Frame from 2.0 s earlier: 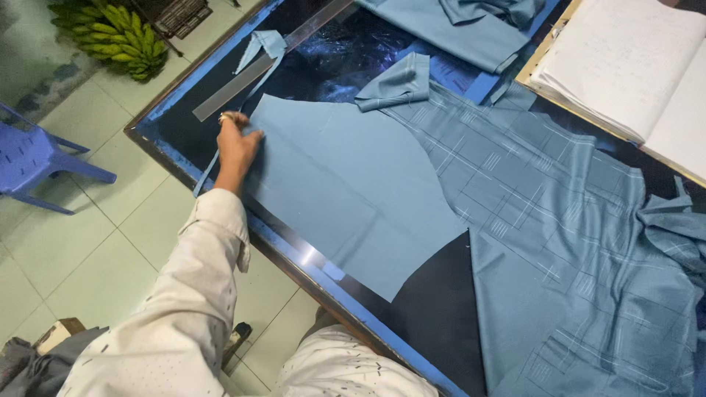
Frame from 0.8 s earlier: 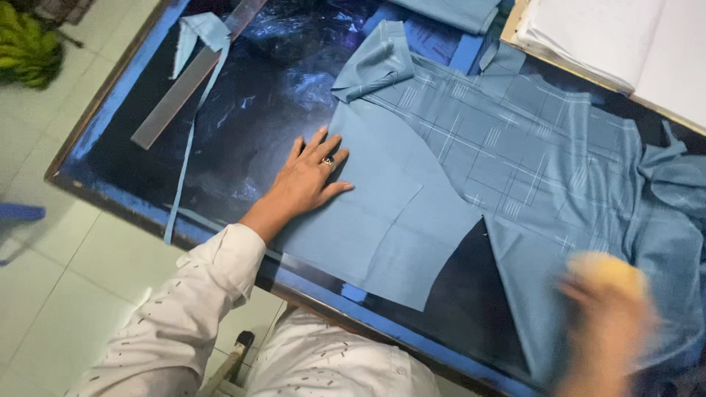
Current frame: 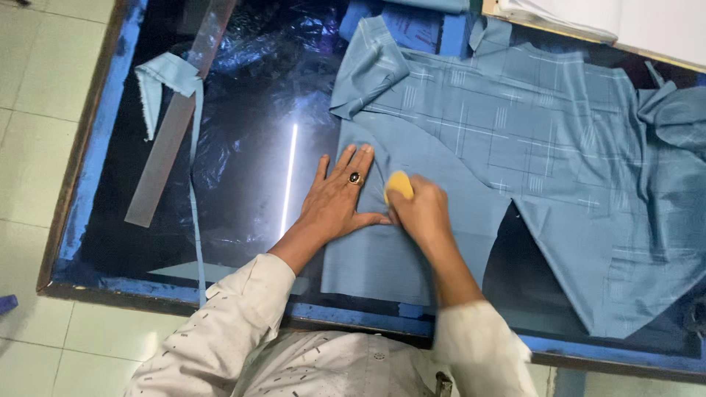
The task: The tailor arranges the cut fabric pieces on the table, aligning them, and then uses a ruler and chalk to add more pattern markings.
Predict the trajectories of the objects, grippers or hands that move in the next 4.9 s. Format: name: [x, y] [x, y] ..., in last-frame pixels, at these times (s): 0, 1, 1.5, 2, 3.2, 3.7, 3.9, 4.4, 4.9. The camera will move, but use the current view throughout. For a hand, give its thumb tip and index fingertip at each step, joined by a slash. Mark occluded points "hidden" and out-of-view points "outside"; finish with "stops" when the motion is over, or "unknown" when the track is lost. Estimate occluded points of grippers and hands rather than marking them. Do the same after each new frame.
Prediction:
cut blue sleeve piece: [414, 221] [380, 210] [376, 225] [356, 217] [334, 36] stops
large blue checked fabric: [552, 154] [552, 154] [552, 154] [552, 154] [428, 223] [406, 213] [536, 221] [411, 246] [403, 183]
yellow tailor's chalk: [399, 187] outside outside stops
left hand: [388, 230]/[373, 156] [331, 209]/[310, 210] [379, 253]/[372, 246] [333, 219]/[315, 220] [328, 190]/[344, 168] [380, 293]/[336, 284] [367, 275]/[350, 273] [290, 251]/[278, 244] unknown
right hand: [391, 197]/[405, 198] outside unknown

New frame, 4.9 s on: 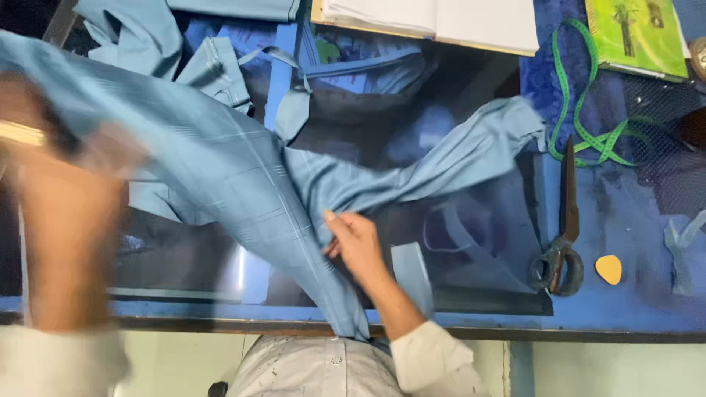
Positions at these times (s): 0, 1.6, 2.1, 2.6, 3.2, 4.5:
large blue checked fabric: [254, 176] [305, 173] [489, 33] [322, 89] [317, 119] [363, 172]

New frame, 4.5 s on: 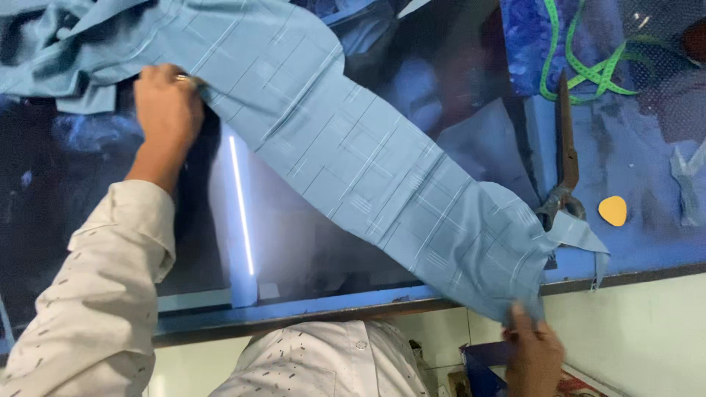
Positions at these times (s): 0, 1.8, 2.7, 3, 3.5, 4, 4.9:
large blue checked fabric: [331, 149] [196, 133] [249, 72] [231, 151] [250, 174] [249, 184] [244, 179]
left hand: [198, 86]/[194, 84] [33, 174]/outside outside [21, 214]/outside [58, 243]/[34, 225] [56, 271]/[38, 253] [107, 191]/[80, 164]
right hand: [521, 313]/[512, 335] [529, 100]/[527, 137] [654, 80]/[629, 81] [525, 200]/[531, 205] [496, 250]/[506, 265] [514, 257]/[534, 258] [436, 175]/[477, 152]

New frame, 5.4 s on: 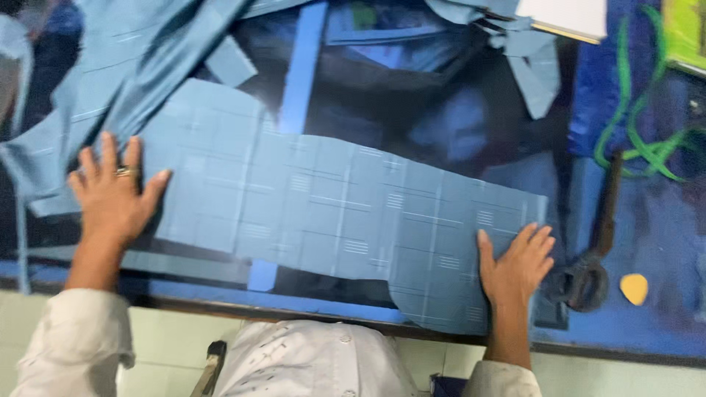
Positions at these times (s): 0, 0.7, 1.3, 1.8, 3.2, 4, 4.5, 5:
large blue checked fabric: [287, 187] [262, 180] [260, 173] [268, 180] [268, 180] [254, 181] [249, 168] [270, 189]
long clear ruler: [1, 172] [1, 172] [1, 172] outside [414, 103] [500, 118] [524, 122] [458, 145]
blue fabric scrap with long thin tail: [13, 44] [13, 44] [13, 44] [13, 44] [399, 16] [556, 131] stops
left hand: [166, 180]/[135, 146] [143, 109]/[139, 82] [99, 174]/[81, 166] outside [337, 277]/[329, 264] [61, 128]/[29, 125] [28, 157]/outside [157, 183]/[124, 141]
right hand: [485, 239]/[538, 232] [485, 214]/[532, 200] [482, 212]/[529, 200] [484, 217]/[531, 205] [424, 159]/[447, 125] [618, 260]/[599, 272] [509, 232]/[535, 229] [487, 259]/[512, 246]

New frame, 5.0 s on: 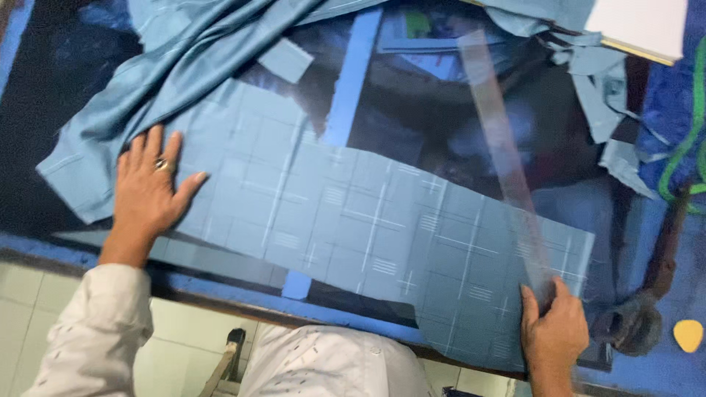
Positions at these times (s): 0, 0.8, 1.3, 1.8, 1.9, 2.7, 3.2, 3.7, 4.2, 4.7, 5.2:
long clear ruler: [510, 171] [448, 216] [406, 199] [389, 192] [389, 194] [407, 198] [394, 188] [383, 183] [385, 184] [387, 184] [396, 187]
left hand: [202, 183]/[176, 139] [250, 165]/[243, 145] [305, 208]/[303, 174] [283, 196]/[279, 166] [282, 197]/[279, 166] [296, 201]/[290, 172] [297, 196]/[289, 166] stops
right hand: [526, 296]/[557, 285] [487, 253]/[499, 226] [494, 268]/[530, 251] [502, 274]/[524, 255] [517, 271]/[539, 254] [525, 261]/[534, 253] [505, 260]/[538, 240] stops

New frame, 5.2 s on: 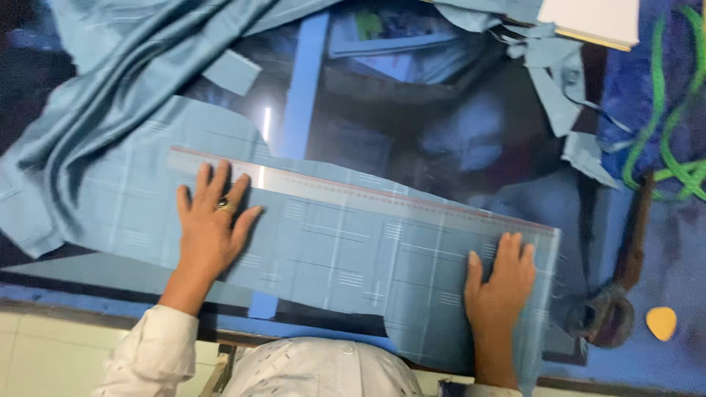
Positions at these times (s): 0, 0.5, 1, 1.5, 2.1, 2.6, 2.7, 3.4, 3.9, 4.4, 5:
long clear ruler: [360, 198] [380, 203] [379, 200] [386, 200] [381, 201] [376, 199] [371, 197] [348, 194] [346, 193] [350, 194] [372, 195]
left hand: [258, 215]/[245, 182] [262, 212]/[250, 185] [264, 214]/[251, 181] [143, 144]/[142, 119] [222, 186]/[213, 171] [222, 186]/[213, 167] [221, 186]/[212, 167] [219, 185]/[209, 167] [218, 184]/[210, 166] [217, 181]/[210, 165] [226, 174]/[217, 163]
right hand: [474, 262]/[508, 241] [474, 258]/[506, 242] [472, 256]/[502, 246] [473, 256]/[504, 242] [473, 257]/[506, 241] [475, 260]/[507, 242] [475, 261]/[507, 243] [473, 261]/[511, 243] [474, 261]/[512, 242] [505, 259]/[538, 244] unknown

